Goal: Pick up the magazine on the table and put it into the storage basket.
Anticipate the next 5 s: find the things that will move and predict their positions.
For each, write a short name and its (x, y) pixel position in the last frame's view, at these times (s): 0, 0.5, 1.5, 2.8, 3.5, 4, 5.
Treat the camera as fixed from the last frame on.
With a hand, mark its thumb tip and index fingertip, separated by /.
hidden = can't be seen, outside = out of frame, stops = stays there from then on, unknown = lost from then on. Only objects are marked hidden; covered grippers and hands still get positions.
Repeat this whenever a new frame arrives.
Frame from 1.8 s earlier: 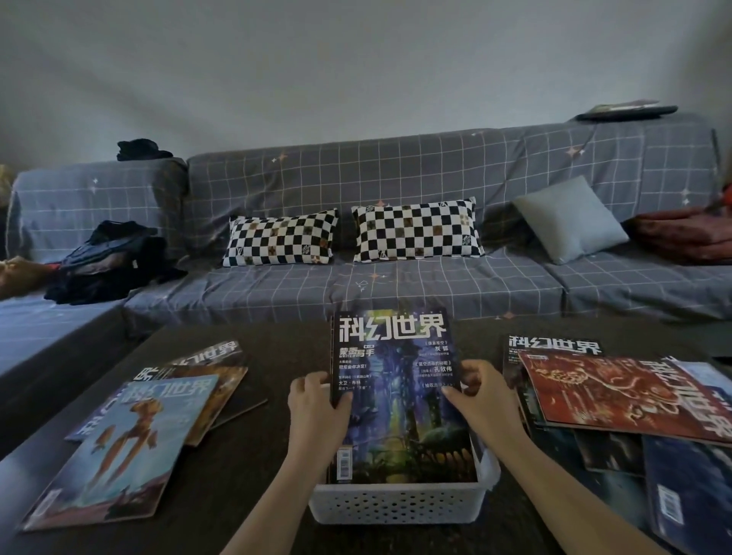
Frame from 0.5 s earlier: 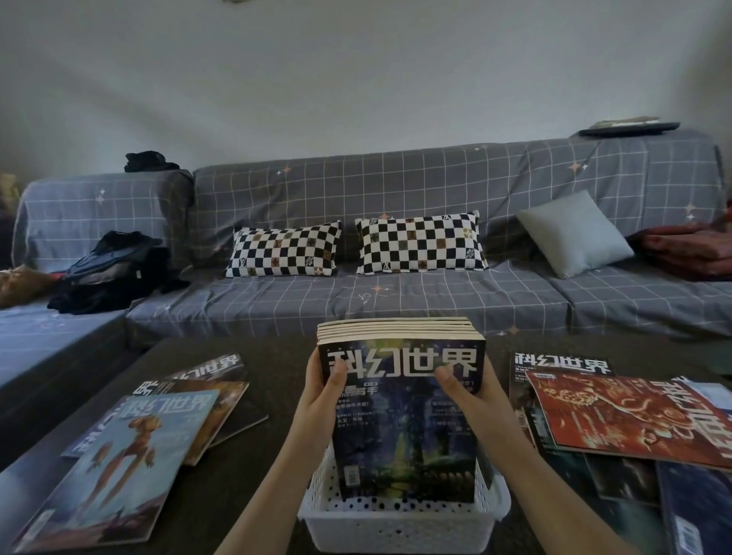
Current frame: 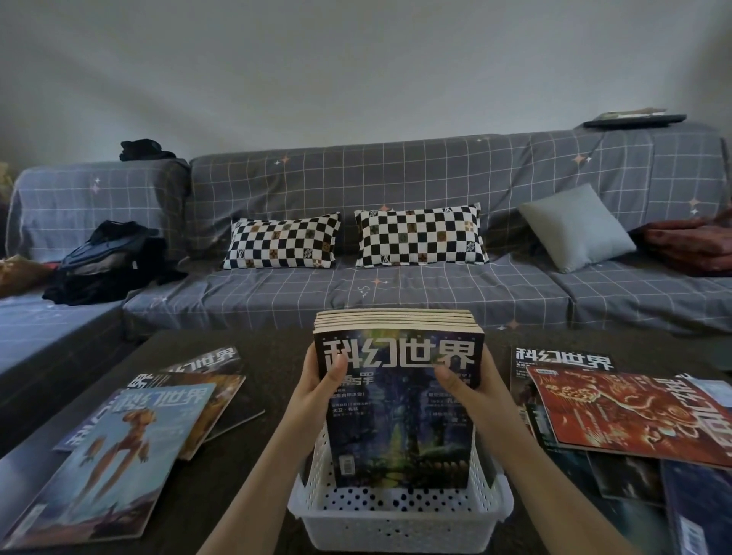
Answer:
stack of magazines with blue forest cover: (399, 403) (400, 396) (399, 393) (390, 315) stops
light blue magazine with orange robot: (117, 460) (117, 460) (117, 460) (113, 461) (128, 499) (204, 423) (400, 413)
left hand: (352, 359)/(347, 337) (362, 389)/(342, 362) (353, 395)/(311, 353) (109, 465)/(102, 454) (80, 502)/(83, 506) (132, 427)/(139, 423) (352, 426)/(333, 394)
right hand: (436, 370)/(445, 339) (423, 386)/(443, 349) (434, 394)/(479, 350) (157, 469)/(179, 444) (168, 484)/(192, 453) (276, 421)/(293, 385) (453, 430)/(462, 413)

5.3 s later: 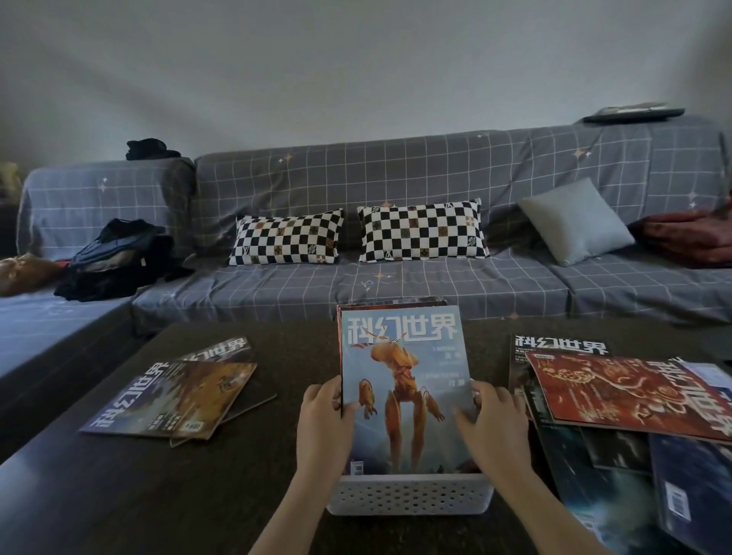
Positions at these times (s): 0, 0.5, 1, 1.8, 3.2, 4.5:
magazine with orange desert and planet cover: (175, 399) (175, 399) (175, 399) (179, 403) (351, 336) (406, 391)
left hand: (353, 398)/(341, 371) (330, 380)/(319, 359) (212, 384)/(206, 376) (186, 408)/(151, 399) (295, 369)/(288, 348) (354, 396)/(349, 382)
right hand: (454, 405)/(471, 377) (403, 386)/(412, 357) (240, 374)/(241, 359) (214, 385)/(241, 358) (393, 364)/(406, 331) (445, 415)/(476, 366)

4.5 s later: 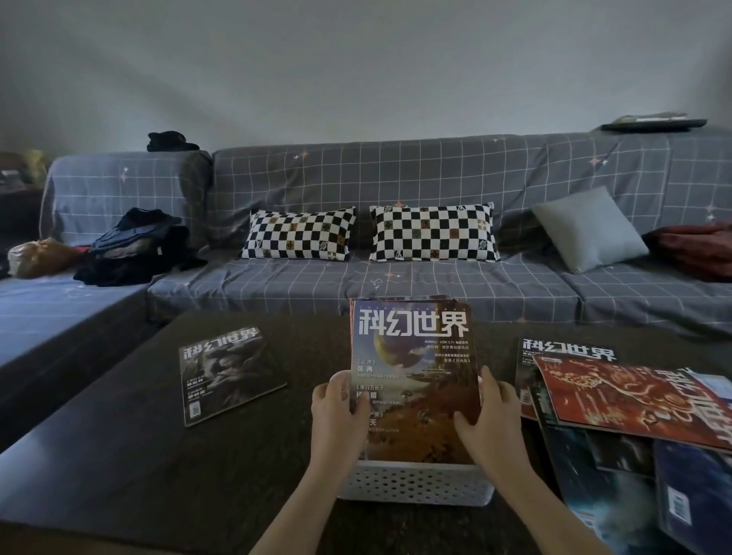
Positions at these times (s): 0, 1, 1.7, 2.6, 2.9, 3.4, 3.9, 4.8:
magazine with orange desert and planet cover: (414, 386) (429, 359) (429, 359) (429, 359) (429, 359) hidden hidden hidden
dark sepia magazine with figures on cover: (229, 373) (229, 373) (226, 371) (268, 342) (378, 336) (420, 375) (418, 385) (423, 381)
left hand: (364, 386)/(361, 372) (217, 383)/(209, 377) (210, 381)/(199, 391) (216, 384)/(209, 379) (319, 368)/(318, 353) (378, 407)/(356, 376) (371, 337)/(368, 338) (378, 328)/(362, 303)
right hand: (453, 409)/(484, 364) (257, 359)/(259, 350) (259, 380)/(271, 378) (311, 356)/(311, 342) (418, 362)/(422, 335) (458, 409)/(475, 374) (446, 338)/(448, 338) (455, 352)/(463, 328)

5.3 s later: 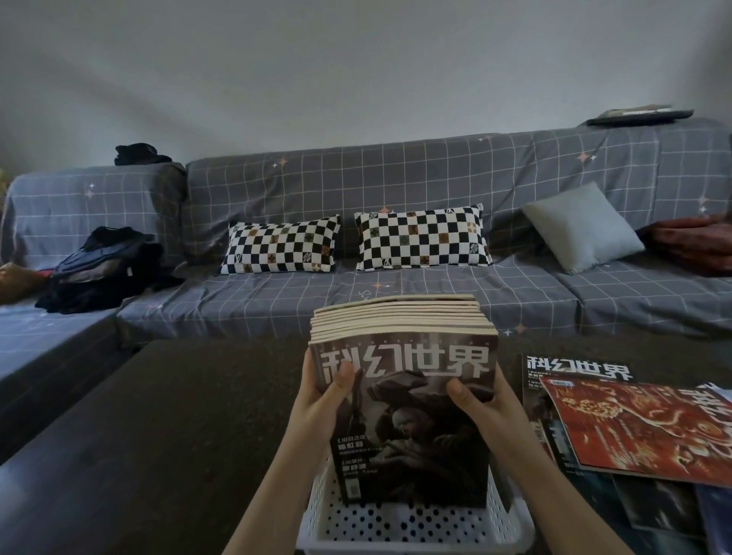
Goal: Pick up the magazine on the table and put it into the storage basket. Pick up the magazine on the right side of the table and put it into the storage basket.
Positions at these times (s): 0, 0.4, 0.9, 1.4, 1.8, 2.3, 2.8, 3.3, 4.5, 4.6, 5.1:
red-orange illustrated magazine: (646, 427) (646, 427) (646, 427) (646, 427) (646, 427) (646, 427) (646, 427) (646, 427) (675, 437) (680, 442) (707, 493)
left hand: (355, 372)/(344, 341) (359, 381)/(343, 345) (367, 372)/(349, 345) (362, 408)/(348, 379) (357, 409)/(341, 382) (351, 409)/(341, 380) (341, 421)/(308, 401) (458, 462)/(447, 447) (611, 436)/(564, 406) (634, 448)/(573, 407) (665, 514)/(624, 484)
right hand: (448, 386)/(453, 352) (458, 408)/(453, 359) (444, 393)/(447, 364) (446, 410)/(448, 378) (446, 412)/(450, 378) (438, 414)/(454, 378) (452, 427)/(477, 384) (534, 475)/(543, 438) (721, 495)/(713, 483) (713, 493)/(713, 490) outside

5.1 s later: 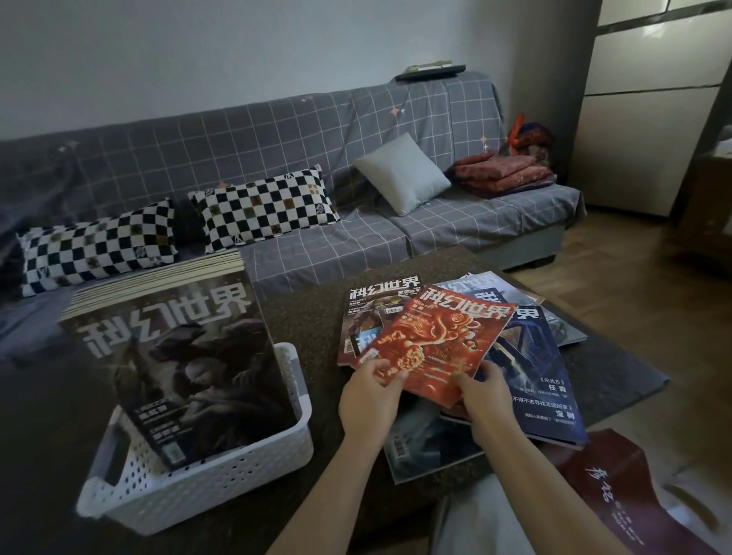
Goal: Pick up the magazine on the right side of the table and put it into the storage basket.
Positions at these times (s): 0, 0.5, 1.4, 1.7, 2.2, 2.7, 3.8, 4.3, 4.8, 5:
red-orange illustrated magazine: (438, 343) (410, 331) (175, 333) (204, 375) (201, 378) (201, 377) (190, 374) stops
navy magazine with spacecraft cover: (532, 375) (532, 375) (532, 375) (532, 375) (532, 375) (532, 375) (532, 375) (497, 361) (492, 374) (459, 350)
left hand: (405, 365)/(389, 357) (352, 334)/(333, 321) (105, 391)/(94, 387) (132, 415)/(125, 409) (129, 410)/(109, 407) (129, 404)/(119, 394) (323, 372)/(322, 366) (462, 372)/(446, 359) (438, 380)/(430, 372) (397, 370)/(390, 360)
right hand: (453, 368)/(464, 360) (466, 371)/(464, 342) (244, 343)/(244, 331) (258, 369)/(262, 359) (259, 363)/(280, 336) (254, 362)/(262, 327) (363, 372)/(365, 345) (517, 393)/(531, 375) (534, 410)/(539, 396) (506, 387)/(520, 370)

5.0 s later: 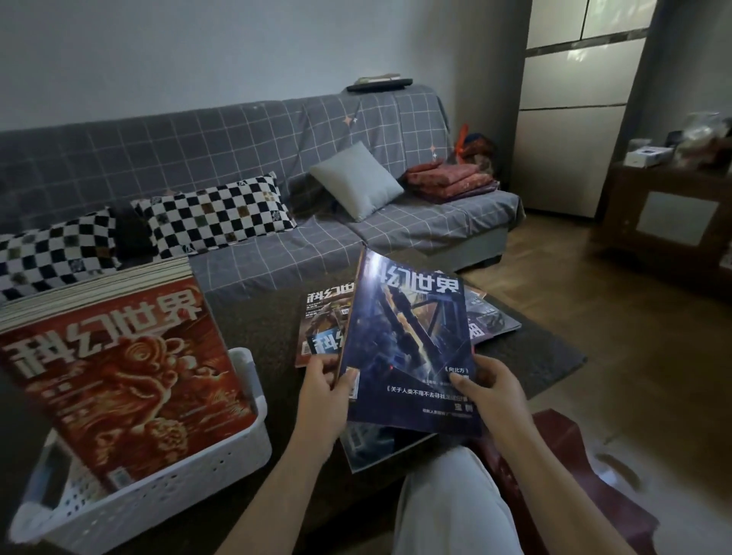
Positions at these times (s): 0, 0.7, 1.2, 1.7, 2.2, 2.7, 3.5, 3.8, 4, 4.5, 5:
navy magazine with spacecraft cover: (409, 343) (195, 315) (148, 365) (153, 385) (152, 386) (139, 387) (133, 385) stops
purple magazine with spiked machine cover: (367, 332) (367, 332) (367, 332) (367, 332) (367, 332) (367, 332) (367, 332) (409, 326) (410, 324) (407, 342) (377, 346)
left hand: (351, 364)/(343, 355) (105, 385)/(89, 370) (78, 436)/(67, 433) (75, 438)/(70, 437) (65, 438)/(56, 426) (81, 436)/(54, 435) (343, 367)/(339, 353) (359, 351)/(342, 343) (367, 343)/(355, 341) (376, 376)/(348, 376) (329, 352)/(312, 327)
right hand: (450, 372)/(462, 356) (270, 345)/(272, 324) (216, 377)/(222, 363) (226, 381)/(231, 367) (219, 377)/(221, 348) (220, 381)/(231, 348) (369, 365)/(377, 352) (401, 363)/(414, 347) (405, 359)/(414, 346) (414, 367)/(430, 354) (420, 363)/(417, 336)

